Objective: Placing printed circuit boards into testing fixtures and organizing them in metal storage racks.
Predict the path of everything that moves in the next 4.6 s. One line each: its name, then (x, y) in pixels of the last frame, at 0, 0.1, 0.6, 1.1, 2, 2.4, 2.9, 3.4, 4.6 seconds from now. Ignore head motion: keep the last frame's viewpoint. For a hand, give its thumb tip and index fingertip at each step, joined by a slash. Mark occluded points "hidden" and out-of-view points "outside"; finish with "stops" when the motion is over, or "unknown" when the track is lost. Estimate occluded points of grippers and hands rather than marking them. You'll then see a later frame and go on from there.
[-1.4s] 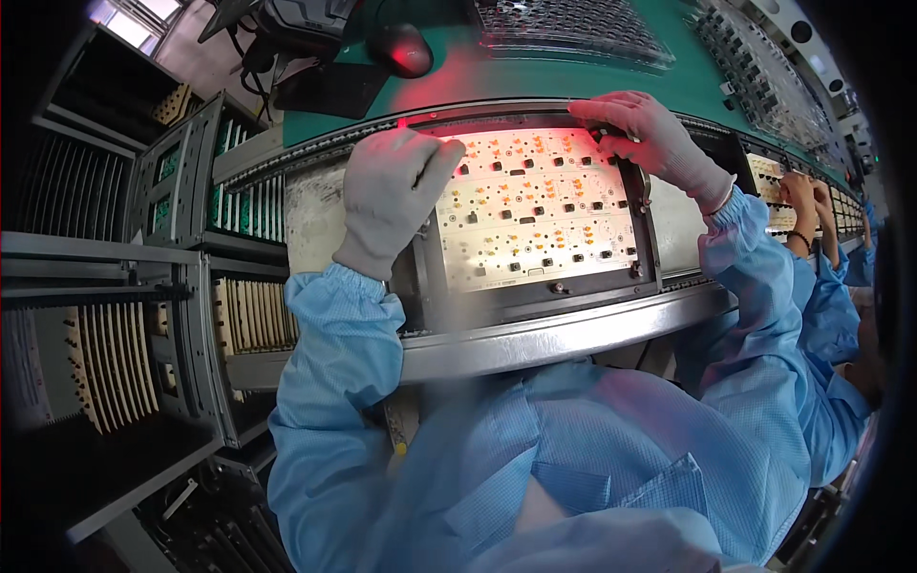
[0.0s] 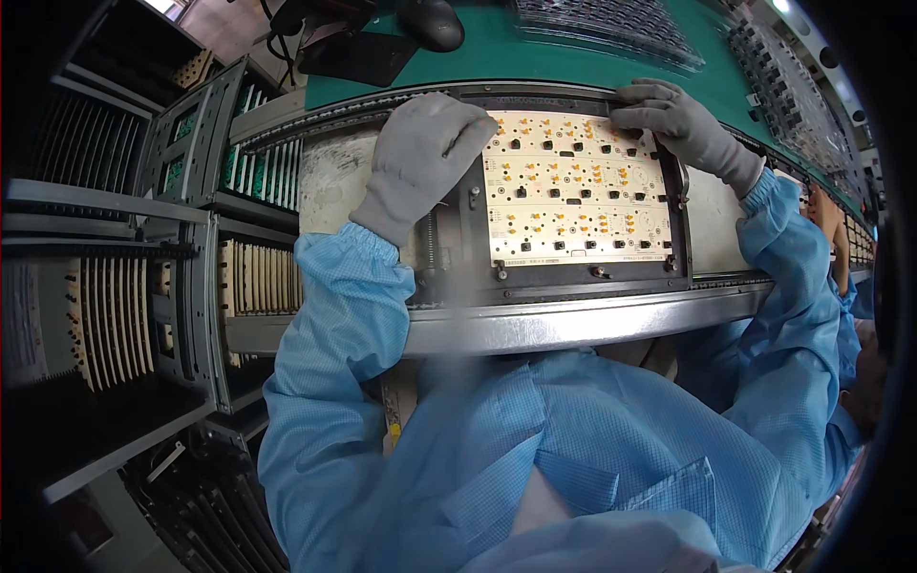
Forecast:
cream printed circuit board: (576, 189) (576, 189) (576, 189) (588, 175) (614, 193) stops
dark perforated board fixture: (573, 195) (573, 195) (573, 195) (581, 179) (611, 198) stops
small round black component: (630, 130) (633, 131) (631, 131) (648, 139) hidden hidden hidden hidden hidden
dark perforated board fixture: hidden hidden hidden hidden hidden (153, 462) (130, 474) (128, 443) (304, 209)
left hand: (491, 130)/(478, 124) (489, 131)/(478, 125) (476, 134)/(467, 127) (398, 98)/(384, 69) (111, 426)/(95, 422) (98, 398)/(90, 393) (147, 517)/(151, 506) (142, 490)/(131, 463) (244, 219)/(247, 206)
right hand: (646, 133)/(617, 108) (652, 130)/(626, 113) (642, 137)/(624, 117) (446, 289)/(435, 259) (399, 234)/(408, 220) (261, 275)/(246, 261) (259, 302)/(227, 275) (199, 399)/(184, 338) (366, 140)/(365, 142)

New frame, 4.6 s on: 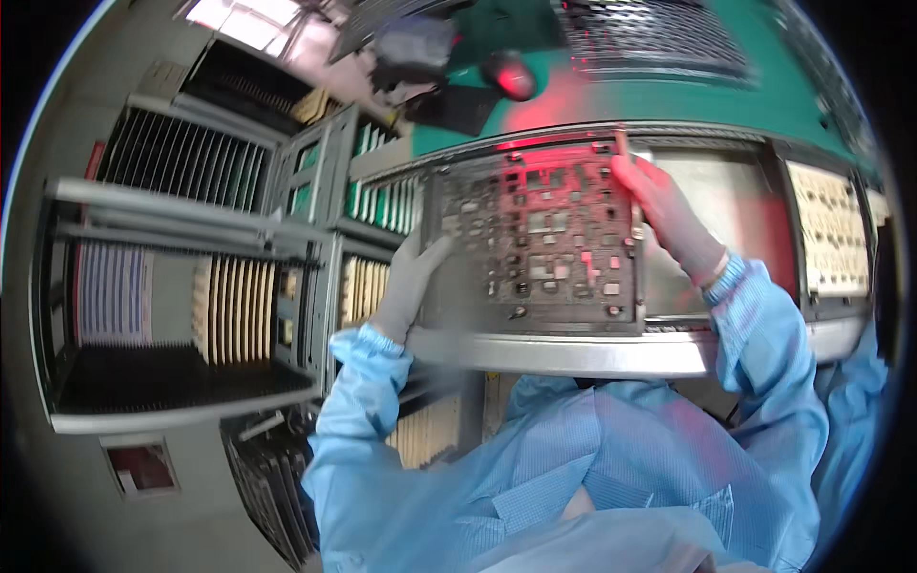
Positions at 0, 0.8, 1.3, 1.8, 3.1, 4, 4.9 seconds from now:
dark perforated board fixture: (530, 236) (547, 243) (548, 232) (577, 252) (564, 257) (480, 309) (480, 309)
cream printed circuit board: (202, 308) (202, 308) (202, 308) (222, 290) (223, 285) (536, 181) (520, 180)
left hand: (451, 240)/(448, 225) (461, 220)/(465, 222) (456, 215)/(467, 216) (291, 197)/(283, 194) (229, 304)/(227, 292) (426, 214)/(418, 189) (396, 216)/(386, 192)
right hand: (624, 164)/(606, 166) (642, 170)/(637, 168) (639, 165)/(631, 164) (644, 222)/(664, 171) (598, 266)/(625, 192) (635, 230)/(600, 197) (592, 45)/(545, 83)

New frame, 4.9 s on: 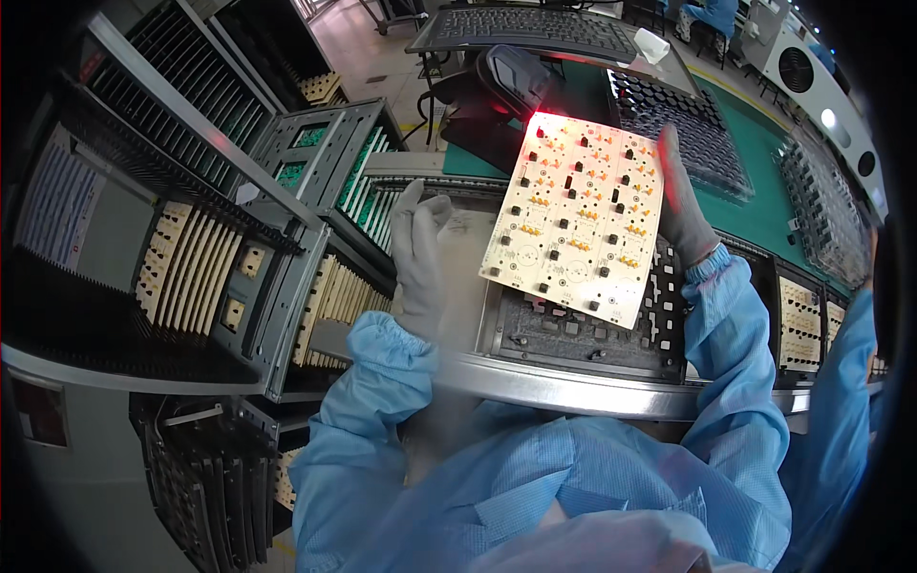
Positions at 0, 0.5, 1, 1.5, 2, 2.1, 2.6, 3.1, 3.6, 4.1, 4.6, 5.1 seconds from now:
cream printed circuit board: (576, 218) (587, 220) (603, 206) (597, 218) (584, 272) (592, 285) (639, 293) stops
left hand: (441, 217)/(430, 189) (429, 210)/(421, 186) (478, 236)/(458, 183) (504, 229)/(530, 232) (568, 325)/(577, 297) (603, 346)/(611, 317) (642, 394)/(653, 392) (580, 337)/(589, 290) (545, 337)/(549, 320) (538, 334)/(548, 326) (575, 228)/(563, 197) (581, 227)/(572, 209)
right hand: (666, 128)/(610, 142) (664, 114)/(604, 137) (663, 89)/(616, 122) (659, 104)/(603, 133) (711, 220)/(692, 191) (662, 346)/(680, 250) (679, 341)/(669, 305) (657, 337)/(668, 280) (702, 247)/(707, 227) (693, 225)/(698, 232) (684, 354)/(705, 365) (694, 345)/(706, 350)

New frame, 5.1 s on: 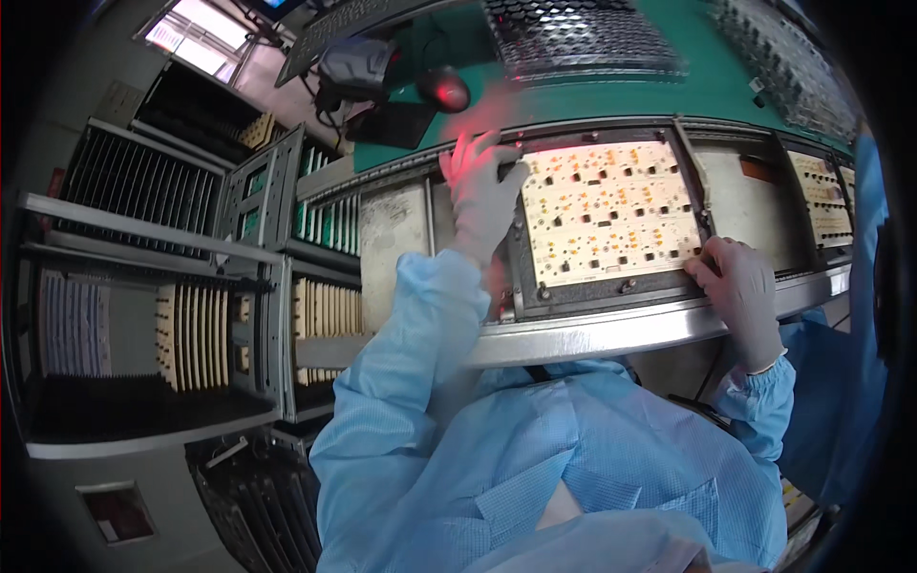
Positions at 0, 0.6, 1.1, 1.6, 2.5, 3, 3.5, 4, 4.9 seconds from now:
dark perforated board fixture: (606, 216) (615, 225) (615, 260) stops
cream printed circuit board: (609, 211) (626, 215) (621, 254) stops
dark perforated board fixture: hidden hidden (206, 462) (217, 490) (361, 320) (399, 257) (260, 461) stops
left hand: (528, 171)/(512, 156) (405, 190)/(385, 170) (185, 487)/(170, 490) (225, 532)/(234, 534) (304, 327)/(317, 312) (350, 251)/(357, 245) (345, 419)/(316, 416) outside outside
right hand: (693, 259)/(709, 260) (515, 250)/(542, 241) (399, 323)/(404, 311) (356, 368)/(358, 359) (420, 222)/(437, 184) (473, 164)/(477, 169) (292, 416)/(272, 396) (378, 569)/(379, 569) outside

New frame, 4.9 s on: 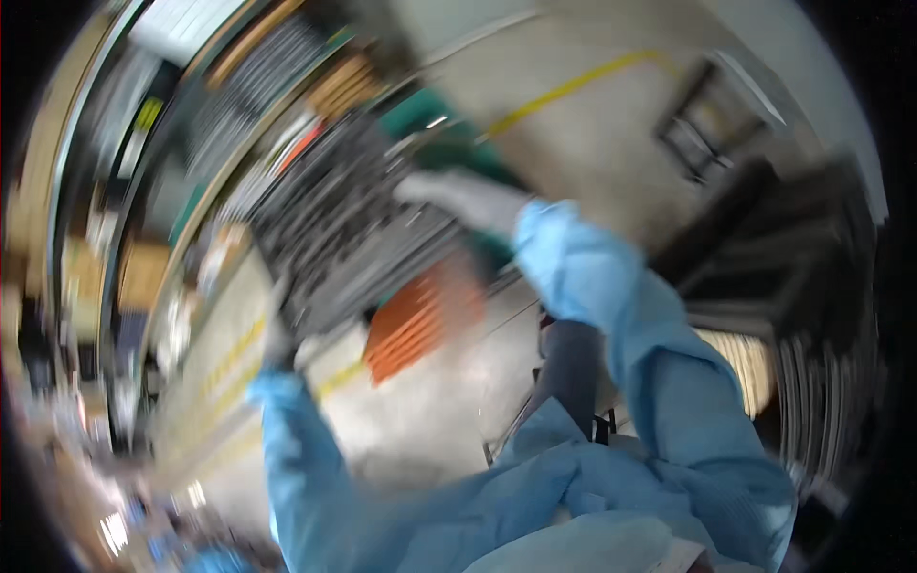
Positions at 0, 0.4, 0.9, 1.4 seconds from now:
stack of dark board fixtures: (351, 222) (652, 188) hidden hidden
left hand: (280, 281)/(292, 263) (286, 219)/(339, 164) unknown
right hand: (408, 192)/(394, 202) (809, 360)/(766, 279) unknown

